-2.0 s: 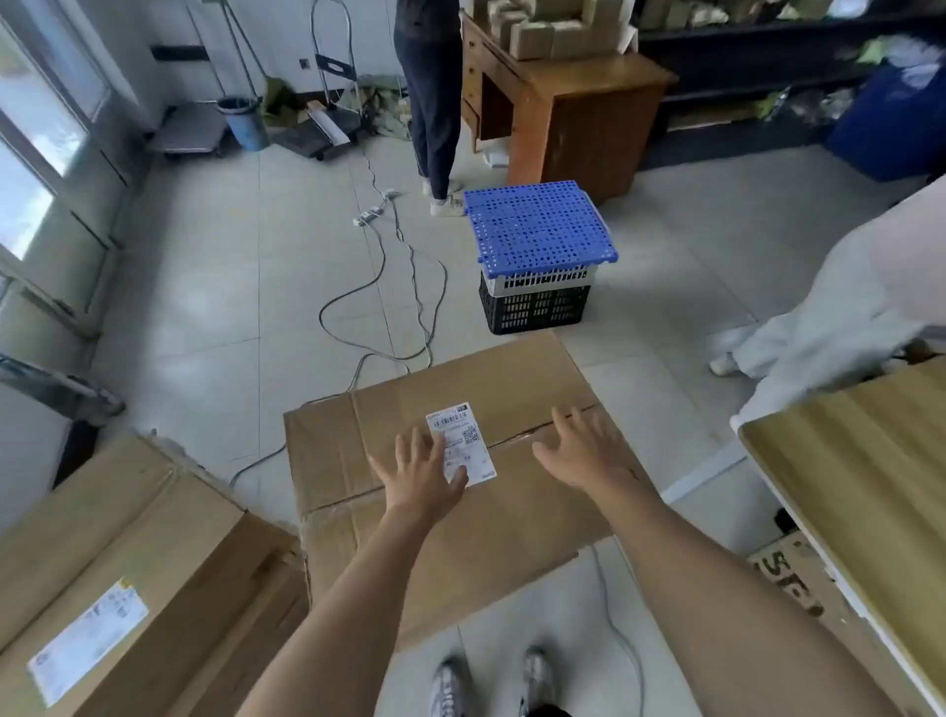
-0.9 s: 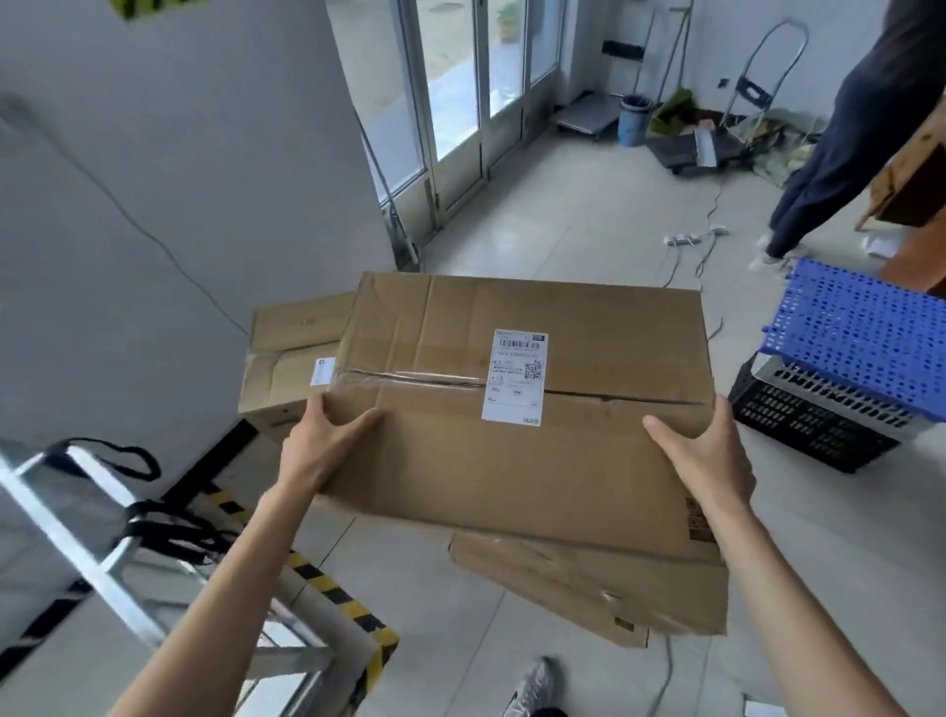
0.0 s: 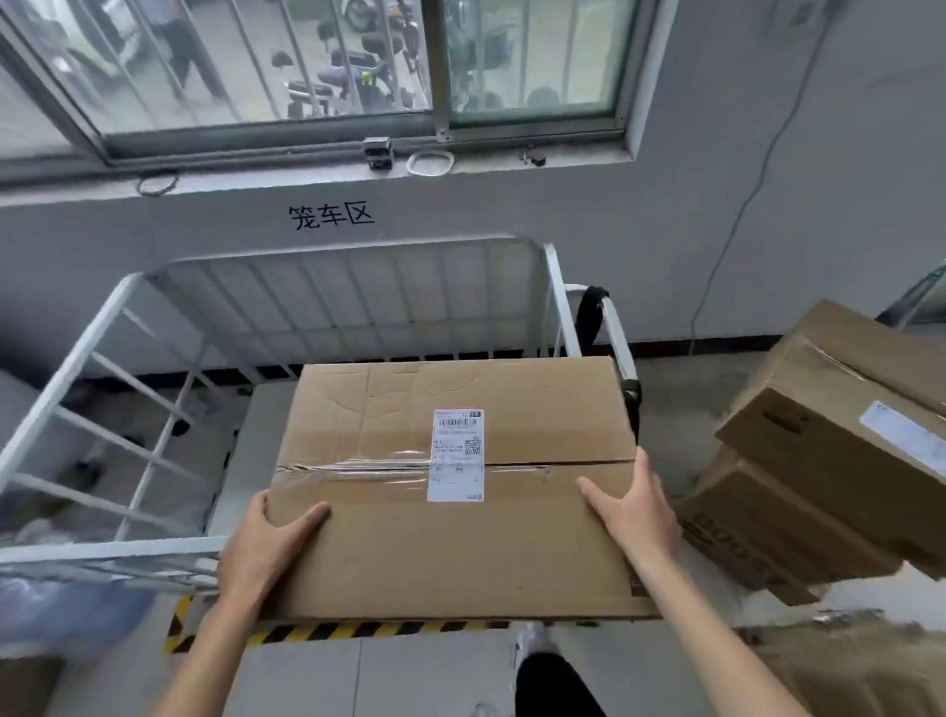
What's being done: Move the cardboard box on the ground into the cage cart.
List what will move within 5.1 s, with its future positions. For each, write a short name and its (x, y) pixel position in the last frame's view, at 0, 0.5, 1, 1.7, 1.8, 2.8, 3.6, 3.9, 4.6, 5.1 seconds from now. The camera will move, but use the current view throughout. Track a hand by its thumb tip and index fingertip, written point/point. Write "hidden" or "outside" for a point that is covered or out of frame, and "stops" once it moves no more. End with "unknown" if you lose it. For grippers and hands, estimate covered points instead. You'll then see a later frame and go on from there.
brown cardboard box with clear tape and central white label: (458, 485) (444, 369) (458, 416) (463, 434) (467, 420) (465, 381) stops
cardboard box with brown cross tape and yellow-marked label: (843, 673) (843, 673) (843, 673) (843, 673) (843, 673) (843, 673) (843, 673) (843, 673) (843, 673) outside
left hand: (323, 497)/(283, 496) (355, 371)/(323, 383) (399, 421)/(379, 433) (444, 487)/(424, 462) (447, 472)/(429, 447) (462, 399)/(458, 373) (774, 656)/(801, 589) outside outside outside
right hand: (580, 477)/(640, 449) (516, 356)/(541, 350) (516, 415)/(546, 407) (487, 474)/(508, 450) (489, 459)/(510, 436) (489, 404)/(510, 382) (786, 695)/outside outside outside outside

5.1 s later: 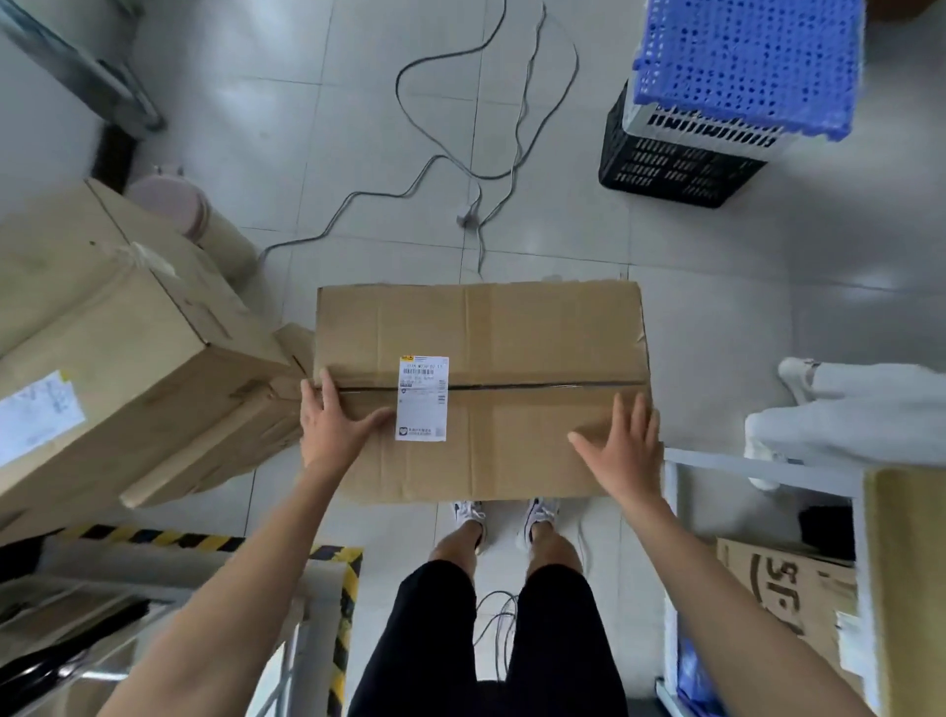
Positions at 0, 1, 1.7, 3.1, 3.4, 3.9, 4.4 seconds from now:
cardboard box with brown cross tape and yellow-marked label: (482, 389) (460, 399) outside outside outside outside outside
left hand: (389, 410)/(321, 374) (240, 553)/(142, 576) outside outside outside outside outside
right hand: (571, 437)/(623, 397) (664, 333)/(723, 244) outside outside outside (161, 683)/(139, 642) (163, 679)/(147, 640)

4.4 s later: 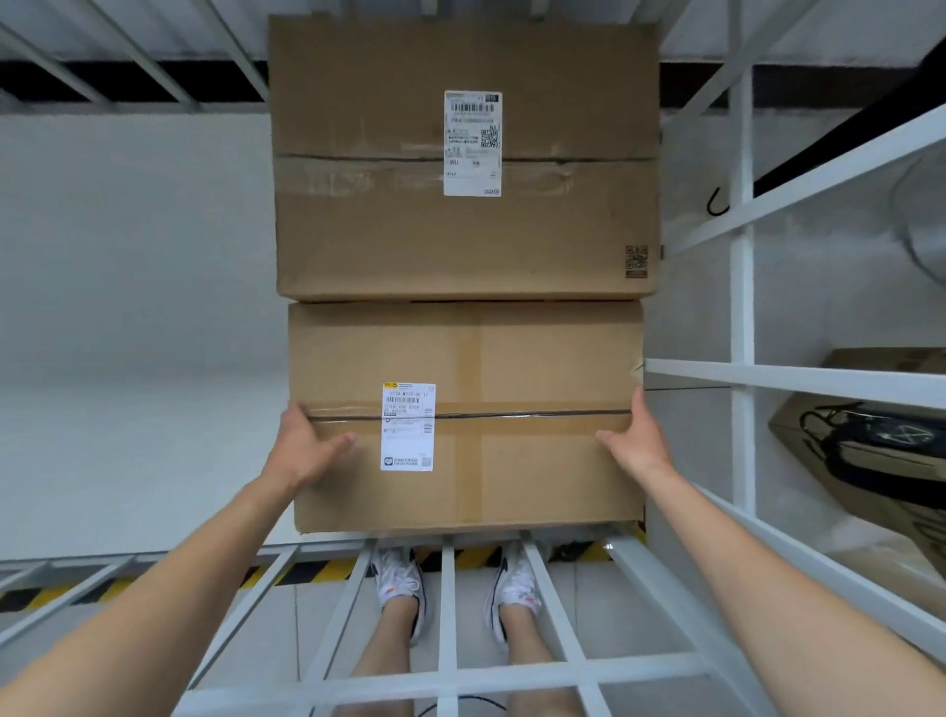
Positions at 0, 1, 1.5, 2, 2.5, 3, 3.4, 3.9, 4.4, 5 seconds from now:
cardboard box with brown cross tape and yellow-marked label: (467, 414) (510, 409) stops

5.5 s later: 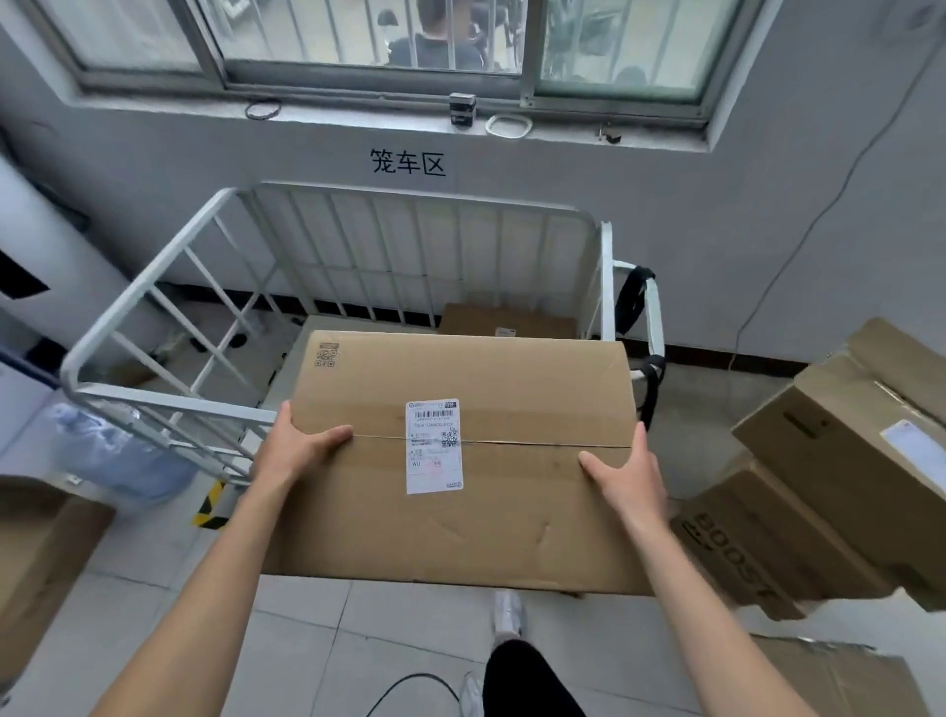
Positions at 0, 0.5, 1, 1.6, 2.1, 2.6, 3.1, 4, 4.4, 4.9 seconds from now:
cardboard box with corner QR code and tilted label: (461, 455) (385, 326) (312, 294) (313, 365) (346, 380) (351, 368) (370, 328) stops
left hand: (352, 426)/(311, 416) (290, 297)/(263, 300) (251, 268)/(231, 264) (272, 354)/(254, 346) (308, 372)/(287, 365) (335, 398)/(335, 372) (358, 355)/(357, 328) (346, 318)/(354, 301) (412, 363)/(440, 333) (590, 627)/(664, 589)
right hand: (584, 450)/(644, 421) (472, 308)/(517, 293) (381, 294)/(424, 290) (370, 366)/(403, 362) (395, 390)/(420, 384) (359, 402)/(383, 379) (382, 360)/(401, 339) (368, 333)/(396, 311) (419, 377)/(472, 361) (596, 679)/outside

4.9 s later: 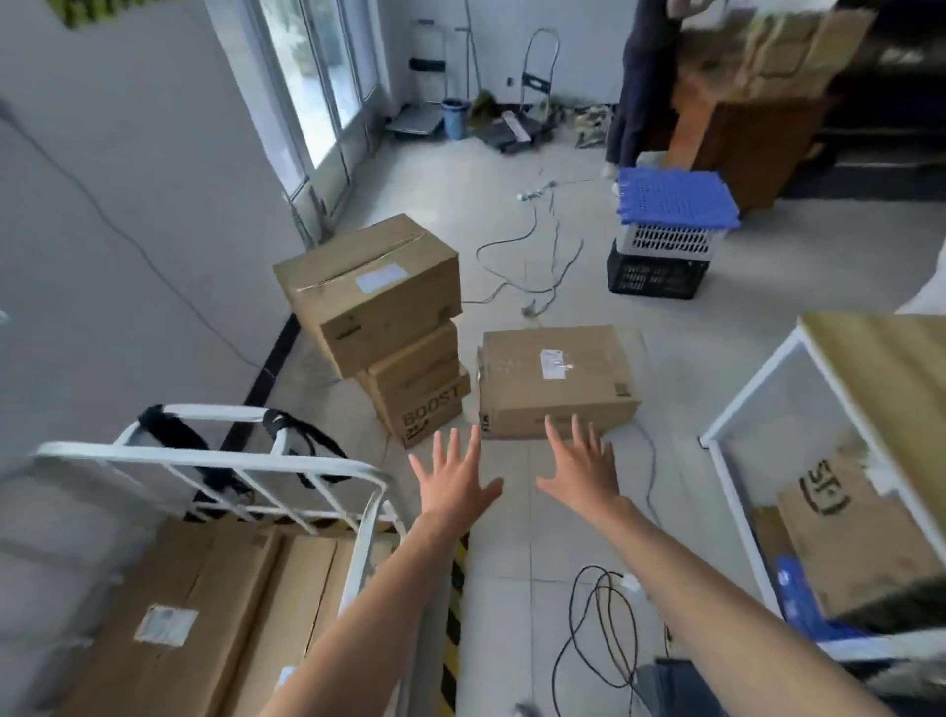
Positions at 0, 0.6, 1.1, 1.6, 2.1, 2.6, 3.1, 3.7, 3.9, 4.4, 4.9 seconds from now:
creased cardboard box with QR code and red-stamped label: (556, 374) (556, 374) (556, 374) (551, 372) (556, 373) (571, 337) (520, 309) (418, 478) (380, 570) (254, 638) outside
left hand: (503, 478)/(472, 423) (549, 377)/(533, 352) (545, 378)/(524, 366) (519, 374)/(494, 361) (518, 368)/(484, 361) (527, 337)/(482, 332) (483, 334)/(416, 343) (417, 573)/(342, 692) (372, 709)/outside outside outside
right hand: (533, 475)/(552, 414) (585, 369)/(601, 343) (604, 376)/(615, 361) (603, 375)/(618, 363) (609, 370)/(629, 356) (630, 319)/(645, 300) (572, 271)/(574, 245) (446, 381)/(424, 338) (400, 450)/(381, 395) (287, 506)/(296, 439) (92, 706)/(116, 606)

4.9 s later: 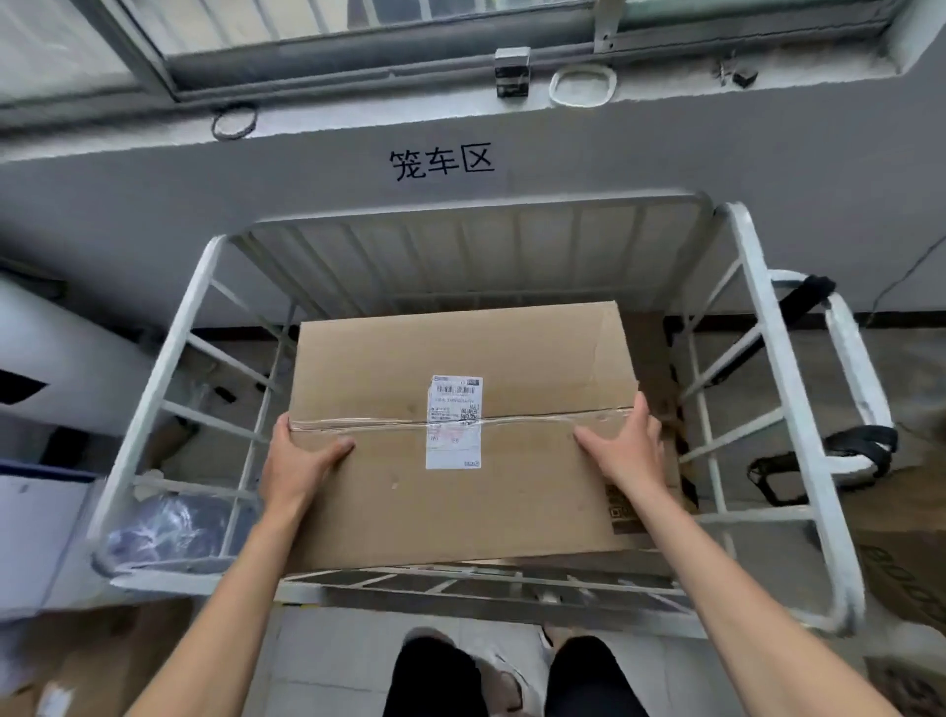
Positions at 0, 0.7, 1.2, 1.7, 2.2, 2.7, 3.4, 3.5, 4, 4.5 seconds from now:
creased cardboard box with QR code and red-stamped label: (466, 436) (357, 451) (387, 456) (399, 470) (385, 459) (385, 459) hidden hidden hidden hidden
left hand: (352, 438)/(303, 418) (298, 439)/(276, 427) (336, 457)/(312, 445) (351, 480)/(326, 464) (402, 473)/(390, 440) (516, 520)/(527, 455) outside outside outside outside
right hand: (573, 426)/(641, 393) (430, 469)/(482, 460) (449, 471)/(491, 455) (465, 481)/(494, 463) (439, 484)/(471, 457) (543, 535)/(598, 503) outside outside outside outside

